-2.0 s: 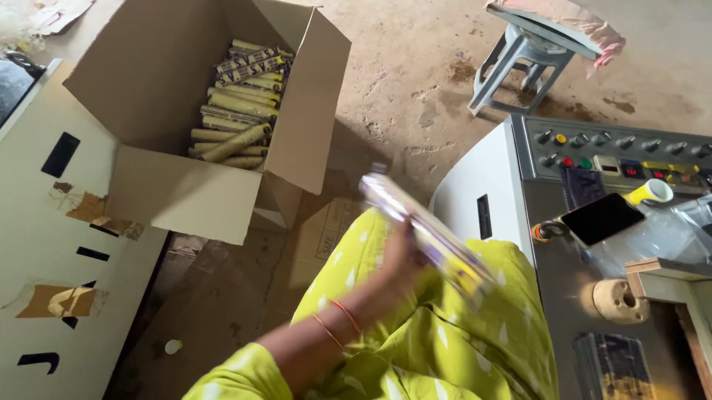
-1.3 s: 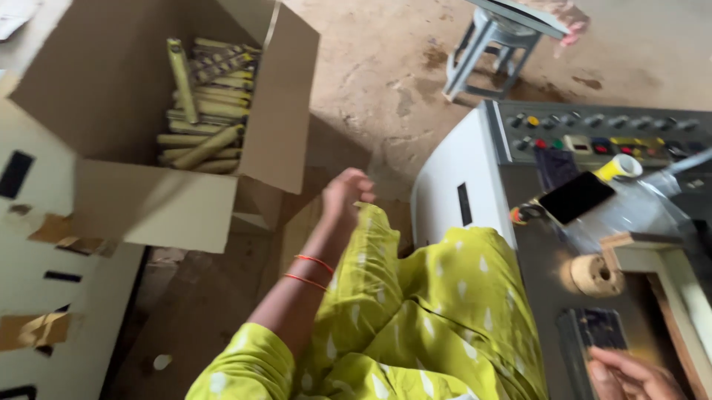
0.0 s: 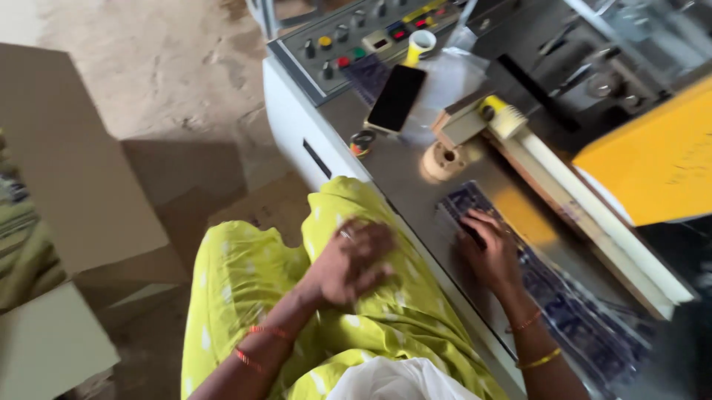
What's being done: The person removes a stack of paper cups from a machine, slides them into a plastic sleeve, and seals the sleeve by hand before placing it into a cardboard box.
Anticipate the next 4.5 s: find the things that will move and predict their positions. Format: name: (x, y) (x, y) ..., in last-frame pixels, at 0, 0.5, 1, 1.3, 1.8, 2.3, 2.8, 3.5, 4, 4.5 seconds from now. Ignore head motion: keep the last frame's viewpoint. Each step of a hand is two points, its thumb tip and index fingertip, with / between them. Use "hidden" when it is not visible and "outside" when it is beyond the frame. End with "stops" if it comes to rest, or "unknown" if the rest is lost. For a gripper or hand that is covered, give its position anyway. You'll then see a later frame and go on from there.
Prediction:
clear plastic sleeve with purple print: (540, 283) (540, 283) (540, 283) (540, 283) (524, 268) (519, 251) (382, 214) (364, 220) (348, 230) (363, 233)
left hand: (382, 265)/(388, 235) (292, 228)/(286, 228) (298, 225)/(298, 221) (306, 223)/(303, 217) (302, 214)/(305, 212) (298, 220)/(301, 220) (304, 225)/(313, 229) (309, 231)/(306, 244) (299, 232)/(300, 248) (312, 245)/(314, 244)
right hand: (461, 233)/(465, 217) (455, 221)/(462, 206) (457, 227)/(463, 215) (440, 216)/(448, 202) (456, 216)/(458, 212) (476, 210)/(481, 208) (339, 255)/(335, 240) (302, 248)/(305, 232) (303, 236)/(297, 211) (313, 224)/(318, 223)

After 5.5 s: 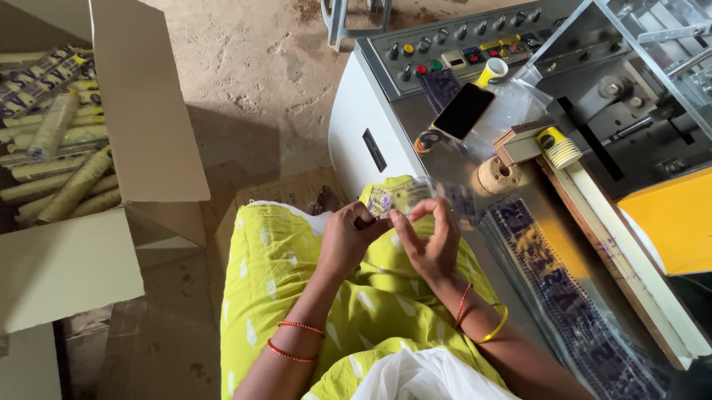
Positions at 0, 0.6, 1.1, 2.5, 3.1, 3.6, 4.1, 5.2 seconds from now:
clear plastic sleeve with purple print: (423, 199) (416, 185) (409, 177) (404, 179) (396, 180) (399, 181) (405, 180) (418, 193)
left hand: (389, 222)/(362, 231) (381, 214)/(379, 200) (393, 219)/(397, 206) (384, 211)/(392, 201) (391, 215)/(392, 209) (386, 206)/(382, 206) (402, 234)/(378, 183) (395, 227)/(401, 211)
right hand: (393, 215)/(411, 213) (407, 210)/(411, 215) (407, 212)/(405, 217) (399, 217)/(406, 227) (400, 219)/(405, 227) (394, 217)/(401, 212) (412, 211)/(414, 193) (409, 218)/(406, 225)

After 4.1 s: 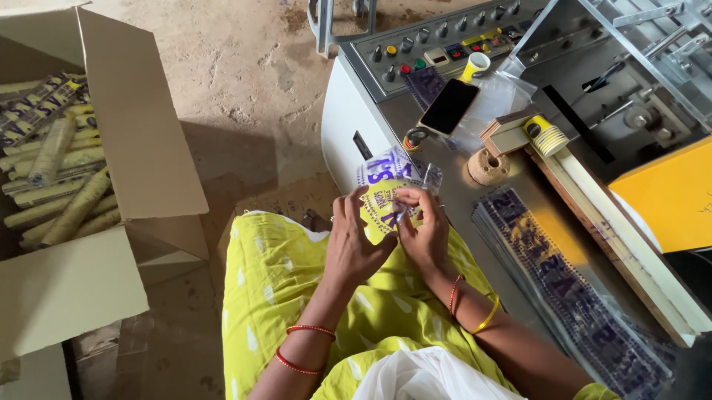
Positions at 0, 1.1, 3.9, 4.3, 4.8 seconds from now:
clear plastic sleeve with purple print: (392, 180) (405, 193) (319, 222) (332, 224) (334, 219)
long stack of yellow paper cups: hidden hidden outside (598, 166) (598, 166)
left hand: (393, 234)/(365, 185) (386, 228)/(390, 211) (312, 209)/(312, 214) (328, 206)/(326, 210) (341, 204)/(339, 213)
right hand: (402, 210)/(402, 192) (398, 218)/(397, 225) outside (582, 196)/(581, 192) (558, 184)/(572, 179)

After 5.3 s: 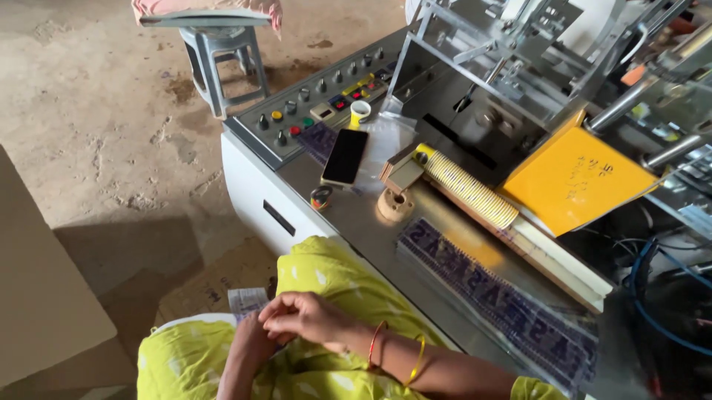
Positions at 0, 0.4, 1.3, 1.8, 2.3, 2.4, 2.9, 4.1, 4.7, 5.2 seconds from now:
clear plastic sleeve with purple print: (250, 308) (252, 303) (279, 323) (284, 323) (287, 321) (287, 322) (287, 317) stops
left hand: (289, 328)/(279, 325) (282, 312)/(273, 307) (266, 290)/(269, 298) (269, 288)/(271, 297) (275, 286)/(276, 294) stops
right hand: (271, 323)/(264, 319) (280, 308)/(272, 307) (302, 281)/(306, 293) (305, 297)/(326, 287) (304, 298)/(318, 286) (304, 299)/(319, 287) (305, 281)/(298, 260) (315, 272)/(308, 272) (322, 261)/(301, 251) (312, 277)/(304, 247)

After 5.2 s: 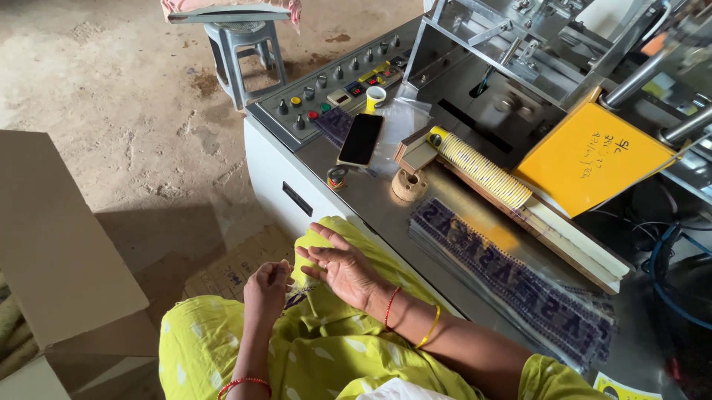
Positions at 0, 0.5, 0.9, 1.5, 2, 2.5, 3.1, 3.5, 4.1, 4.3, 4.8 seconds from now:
right hand: (316, 251)/(311, 226) (326, 241)/(319, 222) (313, 260)/(314, 225) (321, 248)/(316, 228) (321, 247)/(327, 225) (317, 255)/(321, 225) (314, 257)/(315, 231) (325, 233)/(319, 244) (312, 263)/(305, 230) (312, 264)/(314, 226) (318, 253)/(312, 225)

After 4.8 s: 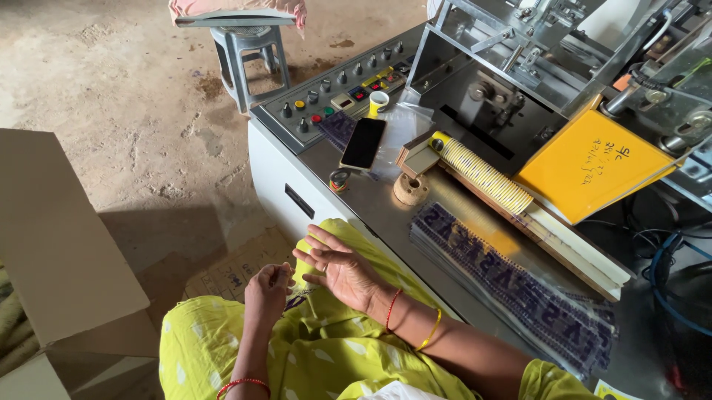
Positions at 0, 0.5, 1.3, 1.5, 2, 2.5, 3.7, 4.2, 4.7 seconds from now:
right hand: (319, 256)/(314, 227) (328, 242)/(321, 224) (329, 239)/(321, 223) (338, 228)/(324, 223) (322, 260)/(326, 225) (335, 236)/(327, 224) (319, 256)/(326, 225) (328, 241)/(327, 222) (318, 259)/(327, 224)

